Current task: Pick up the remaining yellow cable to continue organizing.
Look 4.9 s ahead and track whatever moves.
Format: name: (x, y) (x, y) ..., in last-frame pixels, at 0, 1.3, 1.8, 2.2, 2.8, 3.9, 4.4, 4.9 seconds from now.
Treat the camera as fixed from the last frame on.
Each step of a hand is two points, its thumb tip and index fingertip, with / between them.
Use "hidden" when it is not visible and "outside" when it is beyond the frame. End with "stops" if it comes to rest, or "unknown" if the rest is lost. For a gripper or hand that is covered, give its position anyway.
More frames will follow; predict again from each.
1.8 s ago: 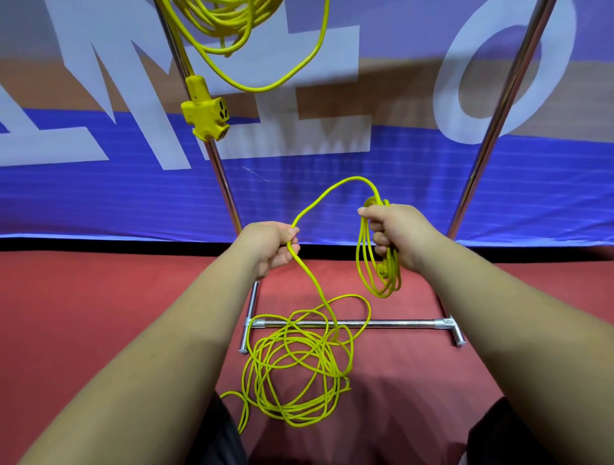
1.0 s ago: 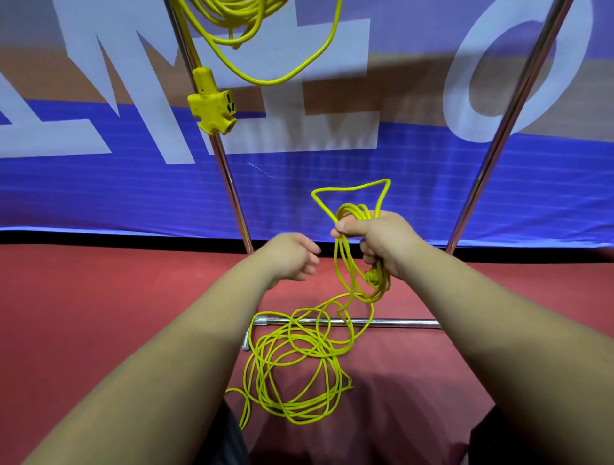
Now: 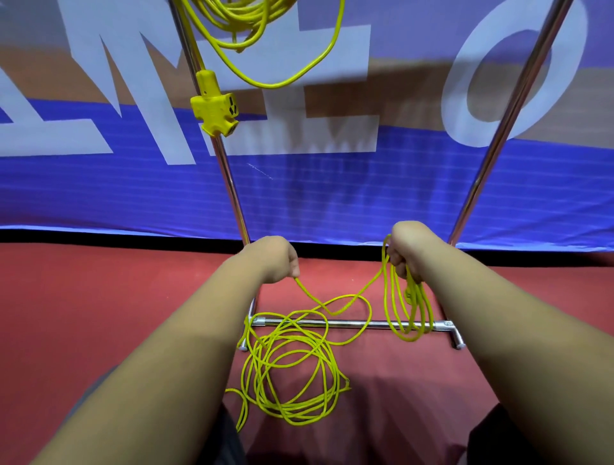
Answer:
yellow extension cable: (395, 297) (354, 293) (349, 288) (361, 288) (345, 292) (373, 248) (401, 265) (366, 282)
left hand: (288, 270)/(292, 275) (329, 256)/(321, 246) (301, 243)/(296, 240) (296, 237)/(297, 241) (320, 245)/(321, 246) (258, 251)/(256, 256) (298, 266)/(300, 268) (343, 261)/(328, 247)
right hand: (399, 244)/(395, 240) (331, 235)/(334, 244) (338, 236)/(345, 241) (348, 229)/(356, 241) (338, 238)/(334, 245) (412, 184)/(403, 186) (408, 199)/(402, 201) (344, 245)/(342, 251)

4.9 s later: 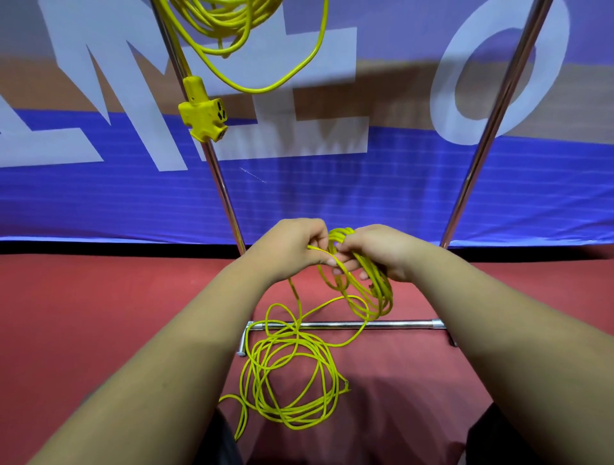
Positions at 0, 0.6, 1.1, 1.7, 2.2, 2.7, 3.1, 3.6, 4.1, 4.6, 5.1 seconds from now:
yellow extension cable: (360, 283) (351, 287) (339, 285) (351, 288) (347, 288) (354, 294) (358, 293) (354, 275) (367, 260) (380, 250) (412, 254)
left hand: (336, 263)/(321, 249) (311, 249)/(325, 242) (298, 270)/(289, 267) (306, 231)/(329, 204) (317, 248)/(314, 228) (321, 257)/(318, 263) (322, 241)/(329, 220) (297, 285)/(292, 282) (268, 260)/(270, 257) (233, 274)/(235, 276) (263, 240)/(255, 243)
right hand: (337, 247)/(335, 252) (333, 234)/(341, 260) (330, 239)/(338, 245) (337, 225)/(336, 248) (333, 227)/(339, 237) (335, 246)/(331, 251) (334, 239)/(327, 253) (366, 214)/(364, 222) (388, 199)/(385, 206) (416, 194)/(411, 195) (436, 186)/(438, 193)

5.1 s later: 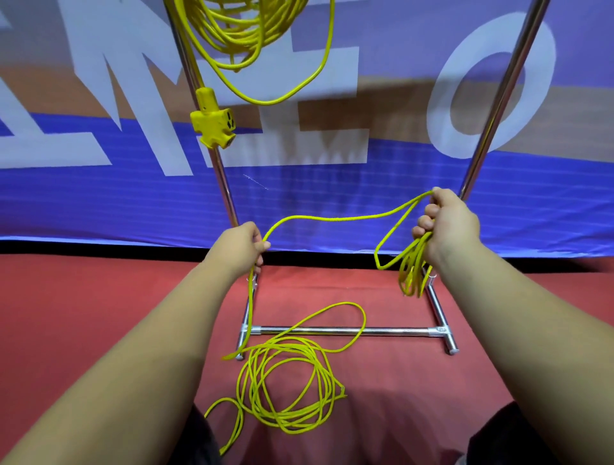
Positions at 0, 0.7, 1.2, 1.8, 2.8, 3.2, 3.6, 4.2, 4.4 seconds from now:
yellow extension cable: (408, 259) (347, 307) (360, 295) (336, 298) (353, 253) (385, 252) (379, 260) (388, 267) (377, 274)
left hand: (265, 243)/(257, 245) (330, 271)/(319, 252) (273, 258)/(281, 250) (301, 250)/(303, 235) (254, 261)/(255, 257) (265, 243)/(258, 248) (277, 223)/(273, 231) (285, 268)/(317, 272) (316, 256)/(324, 252)
right hand: (431, 195)/(432, 202) (330, 261)/(324, 272) (348, 250)/(350, 256) (325, 238)/(335, 252) (389, 192)/(382, 199) (416, 188)/(410, 193) (391, 199)/(384, 206) (375, 208)/(378, 216) (355, 229)/(354, 231)

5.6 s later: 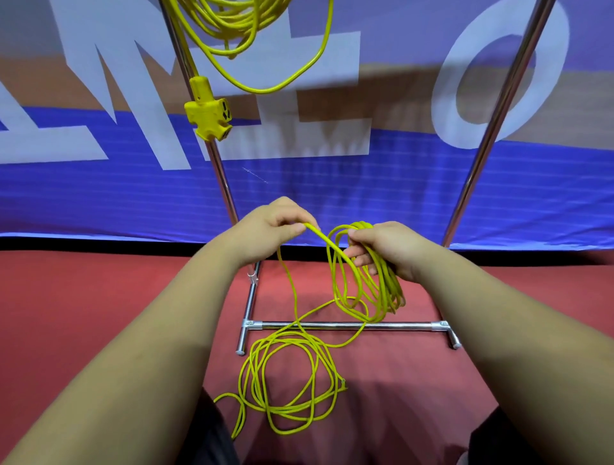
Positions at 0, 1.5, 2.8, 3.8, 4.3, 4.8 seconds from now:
yellow extension cable: (363, 283) (340, 268) (379, 236) (360, 267) (382, 278) (341, 291)
left hand: (302, 229)/(317, 229) (286, 244)/(291, 232) (295, 292)/(303, 295) (287, 217)/(286, 206) (310, 222)/(304, 220) (289, 215)/(295, 212)
right hand: (348, 233)/(348, 244) (348, 211)/(352, 220) (417, 169)/(410, 171) (344, 207)/(352, 222) (354, 226)/(361, 234) (310, 266)/(327, 259)

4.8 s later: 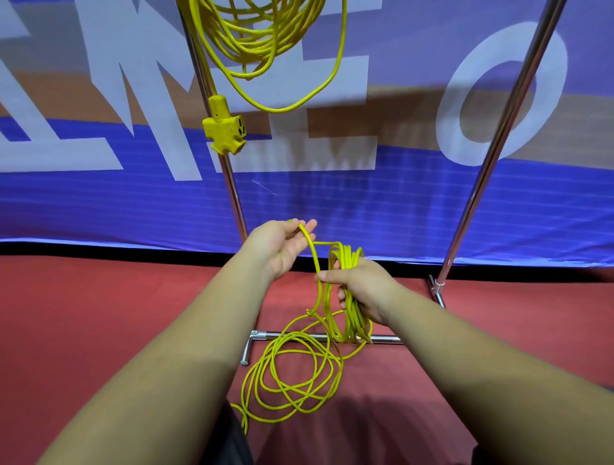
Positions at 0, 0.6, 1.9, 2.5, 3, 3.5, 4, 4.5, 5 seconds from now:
yellow extension cable: (347, 302) (374, 289) (401, 292) (352, 299) (356, 297) (347, 298) (353, 299) (348, 297) (361, 259)
left hand: (298, 227)/(304, 223) (341, 287)/(329, 285) (294, 281)/(310, 293) (323, 240)/(323, 237) (306, 244)/(309, 244) (312, 248)/(312, 244) (316, 257)/(317, 253) (286, 253)/(289, 251) (271, 280)/(268, 280)
right hand: (317, 276)/(334, 270) (363, 234)/(368, 237) (388, 231)/(393, 238) (339, 249)/(330, 257) (346, 230)/(346, 259) (340, 249)/(342, 261) (337, 259)/(334, 266) (341, 252)/(343, 259) (386, 207)/(385, 214)

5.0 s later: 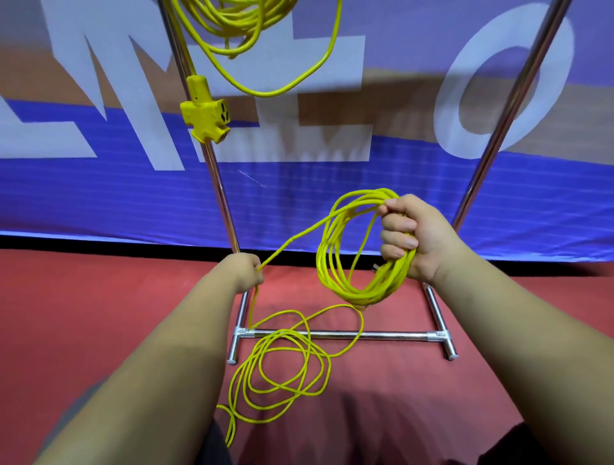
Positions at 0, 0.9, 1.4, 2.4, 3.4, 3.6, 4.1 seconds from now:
yellow extension cable: (355, 257) (395, 271) (353, 296) (351, 294) (339, 294) (338, 276) (371, 246)
left hand: (260, 278)/(256, 279) (307, 266)/(335, 268) (310, 254)/(301, 253) (326, 248)/(320, 239) (290, 226)/(289, 221) (271, 240)/(269, 245) (248, 276)/(241, 278)
right hand: (383, 203)/(383, 210) (388, 205)/(382, 213) (333, 259)/(339, 274) (342, 248)/(335, 253) (338, 240)/(353, 246) (351, 223)/(360, 232) (406, 193)/(409, 202)

